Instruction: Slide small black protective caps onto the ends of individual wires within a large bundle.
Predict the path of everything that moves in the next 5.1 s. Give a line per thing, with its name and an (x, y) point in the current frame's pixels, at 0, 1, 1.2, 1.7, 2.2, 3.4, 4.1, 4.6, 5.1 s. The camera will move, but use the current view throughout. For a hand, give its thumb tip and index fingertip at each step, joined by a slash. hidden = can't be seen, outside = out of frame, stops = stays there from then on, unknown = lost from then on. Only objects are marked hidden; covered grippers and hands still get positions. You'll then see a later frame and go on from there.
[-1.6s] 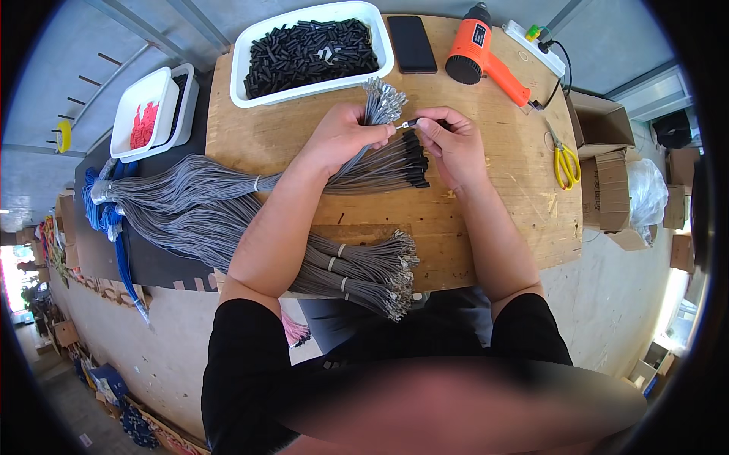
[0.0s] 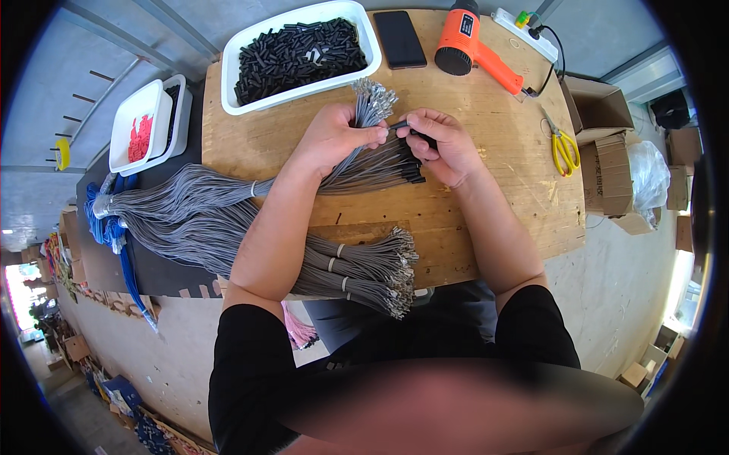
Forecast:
handful of black caps: (426, 139) (425, 123) (433, 133) (445, 131) hidden hidden hidden hidden hidden
small black cap: hidden hidden hidden (435, 114) (439, 99) (406, 116) stops
right hand: (414, 116)/(407, 120) (403, 125)/(399, 121) (423, 108)/(411, 105) (440, 106)/(432, 100) (447, 101)/(435, 99) (415, 117)/(410, 108) (416, 116)/(411, 107) (416, 116)/(411, 109) (414, 117)/(409, 114)

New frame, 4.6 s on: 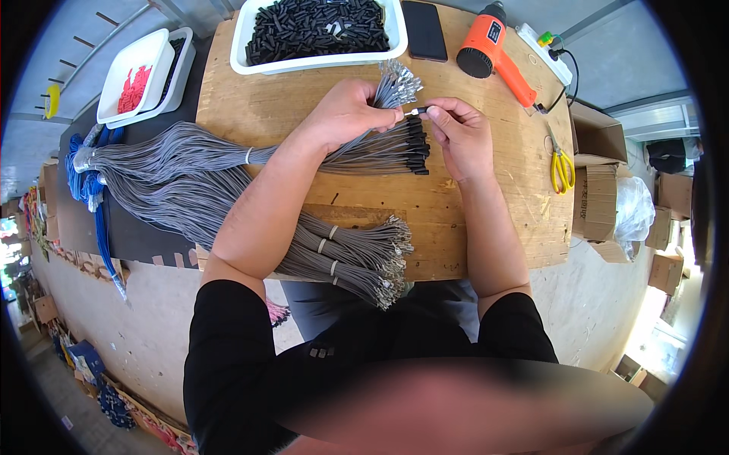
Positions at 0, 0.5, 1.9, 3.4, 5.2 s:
handful of black caps: hidden hidden (441, 130) (436, 120) (459, 125)
left hand: (396, 116)/(395, 118) (398, 117)/(395, 120) (399, 123)/(394, 116) (389, 132)/(384, 123) (397, 119)/(389, 119)
right hand: (432, 109)/(428, 101) (430, 110)/(426, 105) (442, 104)/(430, 108) (413, 119)/(413, 113) (455, 99)/(443, 93)

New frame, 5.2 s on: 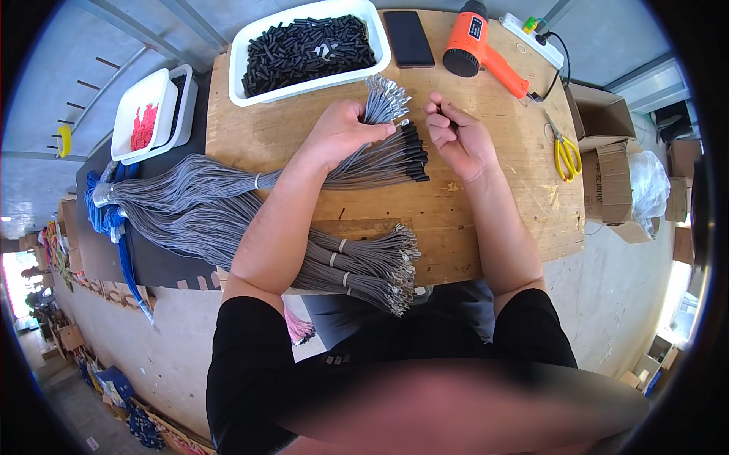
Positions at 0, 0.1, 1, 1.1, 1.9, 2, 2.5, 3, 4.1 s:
handful of black caps: (453, 126) (454, 129) hidden hidden hidden hidden (438, 134) (434, 142) hidden
small black cap: (440, 110) (443, 114) (410, 118) (410, 118) (411, 122) (411, 122) (415, 122) (408, 128) hidden
right hand: (446, 102)/(432, 97) (446, 104)/(434, 99) (418, 120)/(413, 112) (419, 120)/(413, 112) (420, 120)/(414, 110) (420, 120)/(415, 112) (430, 110)/(416, 114) (422, 117)/(412, 122) (417, 128)/(409, 120)

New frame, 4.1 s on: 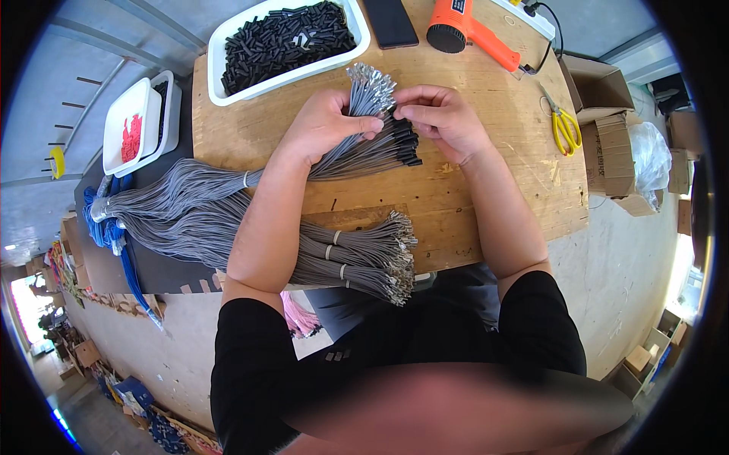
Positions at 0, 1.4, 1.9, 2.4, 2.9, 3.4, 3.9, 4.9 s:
right hand: (404, 110)/(396, 102) (415, 89)/(405, 87) (405, 101)/(398, 93) (402, 106)/(397, 96) (401, 102)/(397, 97) (406, 98)/(402, 95) (411, 93)/(399, 100) (400, 109)/(397, 102)

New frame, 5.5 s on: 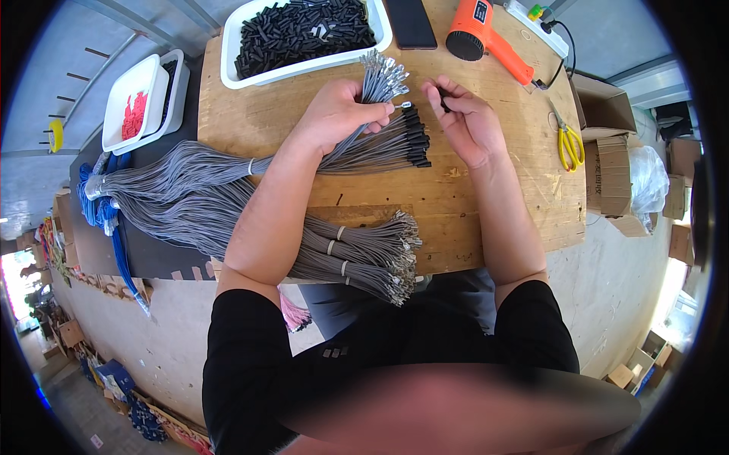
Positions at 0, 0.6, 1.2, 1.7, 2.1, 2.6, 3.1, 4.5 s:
handful of black caps: (445, 104) (445, 126) hidden hidden hidden (446, 122) (440, 126) hidden
small black cap: (441, 91) (418, 101) (415, 100) (413, 102) (410, 106) (416, 103) (411, 108) hidden
right hand: (448, 91)/(439, 79) (425, 103)/(421, 93) (422, 105)/(421, 96) (422, 103)/(421, 95) (419, 105)/(419, 100) (432, 94)/(423, 95) (427, 98)/(419, 103) (419, 110)/(419, 106)

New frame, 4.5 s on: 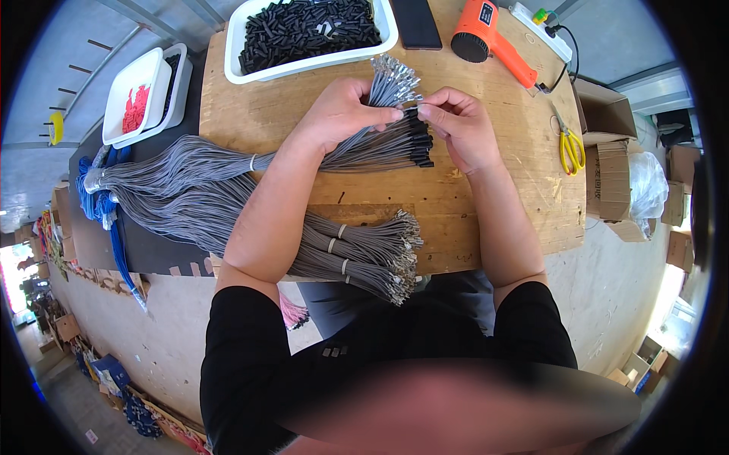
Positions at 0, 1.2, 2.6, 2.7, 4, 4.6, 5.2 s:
small black cap: hidden (427, 95) (417, 104) (418, 103) (414, 108) (413, 111) hidden
right hand: (423, 110)/(424, 106) (435, 97)/(418, 86) (428, 99)/(422, 96) (428, 99)/(423, 95) (435, 99)/(426, 102) (431, 105)/(424, 107) (433, 106)/(431, 104)

